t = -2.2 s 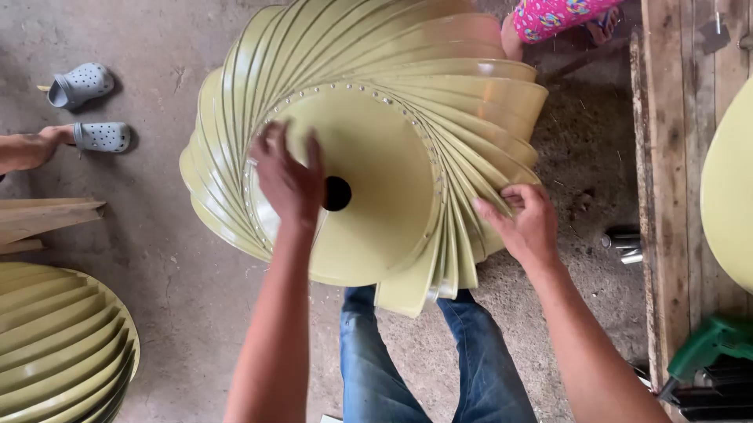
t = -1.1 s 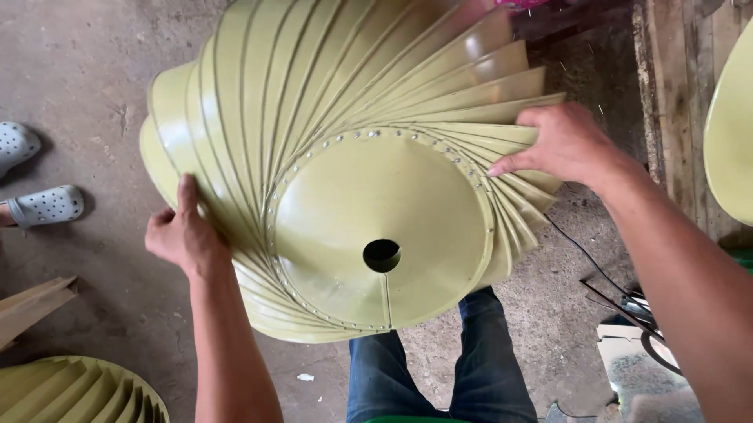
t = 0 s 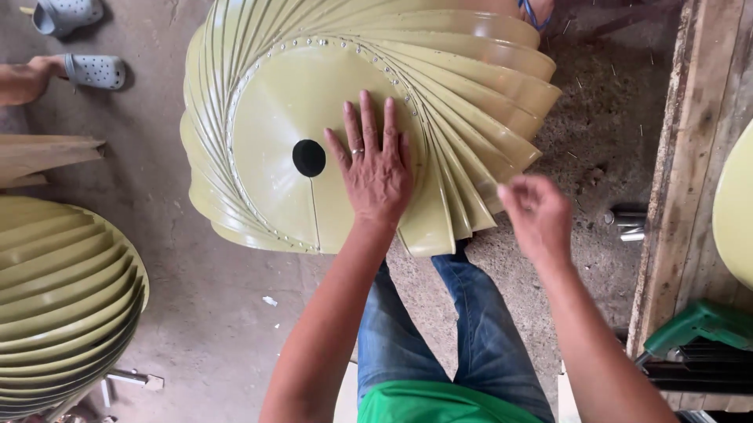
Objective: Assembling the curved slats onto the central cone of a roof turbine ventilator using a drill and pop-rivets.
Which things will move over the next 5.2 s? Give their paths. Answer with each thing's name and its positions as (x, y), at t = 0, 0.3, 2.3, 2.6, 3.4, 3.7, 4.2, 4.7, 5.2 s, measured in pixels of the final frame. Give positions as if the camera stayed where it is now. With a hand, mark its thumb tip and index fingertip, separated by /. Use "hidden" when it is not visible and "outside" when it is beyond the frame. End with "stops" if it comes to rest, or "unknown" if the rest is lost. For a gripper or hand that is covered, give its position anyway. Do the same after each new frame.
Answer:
green corded electric drill: (694, 327) (694, 327) hidden outside (478, 172) (478, 163) (460, 166) (405, 183) (414, 190)
left hand: (401, 139)/(382, 102) (398, 138)/(382, 102) (392, 142)/(361, 123) (390, 142)/(359, 123) (381, 153)/(351, 134) (382, 153)/(352, 134) (381, 152)/(350, 133) (388, 149)/(357, 128) (391, 148)/(362, 124)
right hand: (502, 191)/(511, 187) (454, 229)/(461, 218) unknown

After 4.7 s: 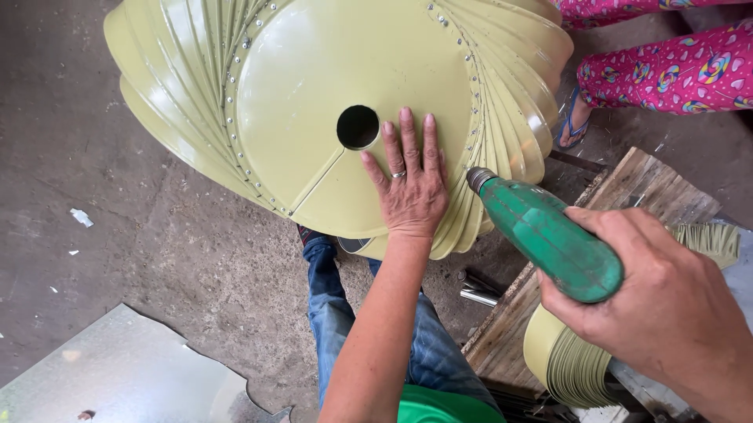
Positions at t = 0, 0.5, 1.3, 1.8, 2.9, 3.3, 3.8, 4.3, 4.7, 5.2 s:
green corded electric drill: (547, 237) (575, 137) (612, 71) (613, 64) (608, 60) (571, 77) (650, 244) outside outside outside
left hand: (436, 153)/(426, 115) (437, 152)/(429, 113) (437, 151)/(431, 113) (437, 152)/(433, 113) (438, 150)/(434, 113) (441, 151)/(432, 112) (444, 144)/(438, 106) (451, 143)/(444, 106) (468, 147)/(452, 99) (410, 100)/(391, 87)
right hand: (549, 277)/(576, 212) (531, 301)/(558, 222) (541, 278)/(567, 214) (541, 284)/(566, 209) (539, 268)/(564, 200) (529, 256)/(552, 189) (552, 265)/(586, 199) (598, 407)/(575, 380) (493, 419)/(508, 401) (470, 383)/(500, 378)

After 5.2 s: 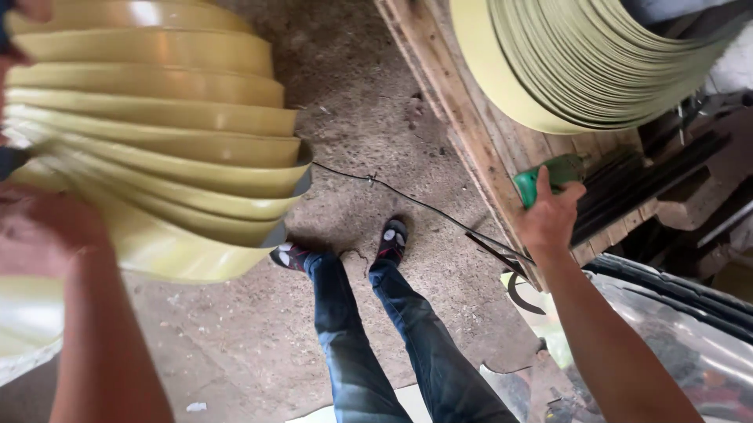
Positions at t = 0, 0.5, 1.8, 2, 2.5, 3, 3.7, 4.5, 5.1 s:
green corded electric drill: (545, 182) (544, 180) (481, 219) stops
curved pale yellow metal slat: hidden hidden hidden (497, 162) (274, 244) (272, 264) (211, 284) (160, 300) (159, 297)
left hand: (44, 186)/(24, 201) (43, 202)/(24, 205) outside outside (119, 343)/(153, 330) (81, 342)/(116, 303) (77, 341)/(102, 304) (84, 333)/(100, 301) (103, 322)/(114, 296)
right hand: (521, 212)/(542, 171) (524, 176)/(546, 160) unknown

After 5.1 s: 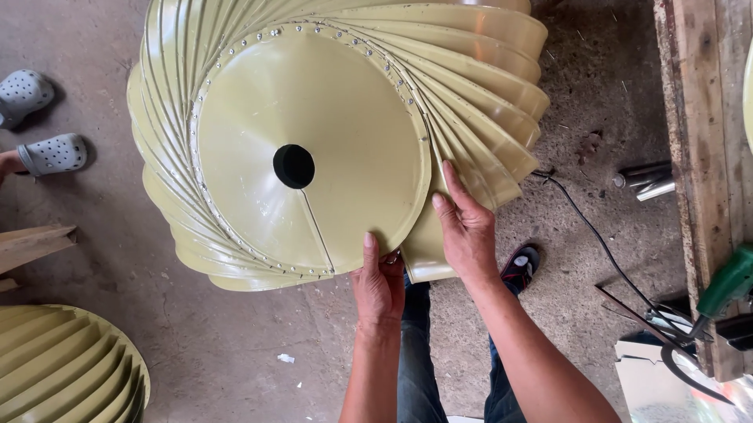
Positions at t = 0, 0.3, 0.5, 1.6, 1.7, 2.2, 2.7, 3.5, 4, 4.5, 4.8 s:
curved pale yellow metal slat: (428, 235) (428, 236) (425, 230) (426, 224) (426, 225) (436, 222) (419, 199) (425, 240) (430, 239) (437, 231) (435, 228)
left hand: (369, 238)/(368, 222) (368, 238)/(368, 222) (371, 248)/(379, 266) (426, 143)/(337, 38) (426, 143)/(336, 40) (461, 155)/(373, 98) (451, 169)/(427, 154) (364, 248)/(398, 239) (365, 244)/(409, 236) (365, 247)/(405, 237) (364, 250)/(404, 236)
right hand: (435, 198)/(448, 163) (433, 195)/(444, 158) (434, 195)/(447, 154) (431, 200)/(437, 160) (431, 200)/(437, 159) (436, 197)/(437, 164) (441, 214)/(427, 208) (426, 196)/(435, 154) (429, 187)/(437, 146) (493, 201)/(504, 175) (472, 215)/(485, 189)

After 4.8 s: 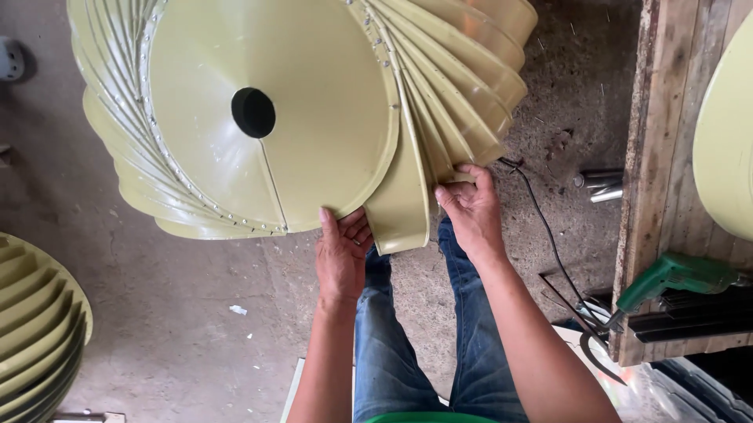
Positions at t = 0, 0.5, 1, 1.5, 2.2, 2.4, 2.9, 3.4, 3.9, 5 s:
curved pale yellow metal slat: (399, 200) (399, 202) (400, 203) (402, 203) (405, 200) (409, 203) (413, 204) (411, 206) (413, 207) (411, 196)
left hand: (321, 213)/(366, 204) (320, 212)/(364, 205) (321, 213)/(364, 204) (321, 213)/(365, 204) (334, 212)/(366, 202) (365, 216)/(374, 210) (374, 218)/(374, 211) (371, 218)/(373, 209) (372, 216)/(374, 207) (360, 157)/(351, 143)
right hand: (438, 191)/(455, 166) (442, 189)/(450, 169) (439, 193)/(452, 165) (439, 192)/(442, 167) (440, 191)/(438, 175) (441, 191)/(440, 175) (438, 191)/(439, 171) stops

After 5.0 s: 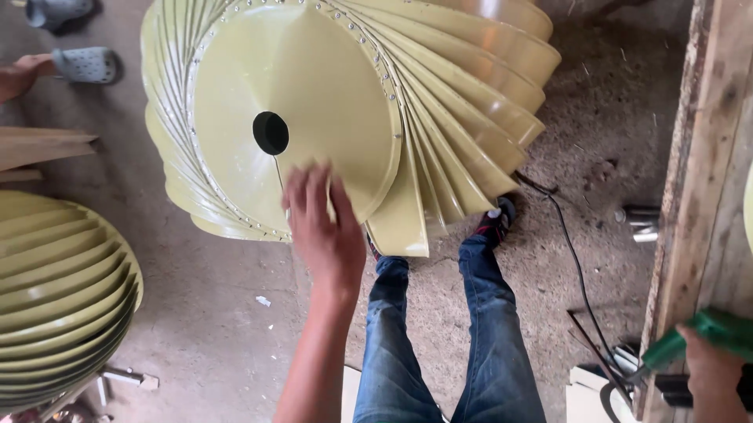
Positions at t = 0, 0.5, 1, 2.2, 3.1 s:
green corded electric drill: hidden hidden (736, 309) (441, 170) (417, 150)
left hand: (339, 185)/(331, 171) (350, 121)/(309, 104) (346, 126)/(305, 110) (360, 122)/(319, 104) (359, 119)/(318, 101)

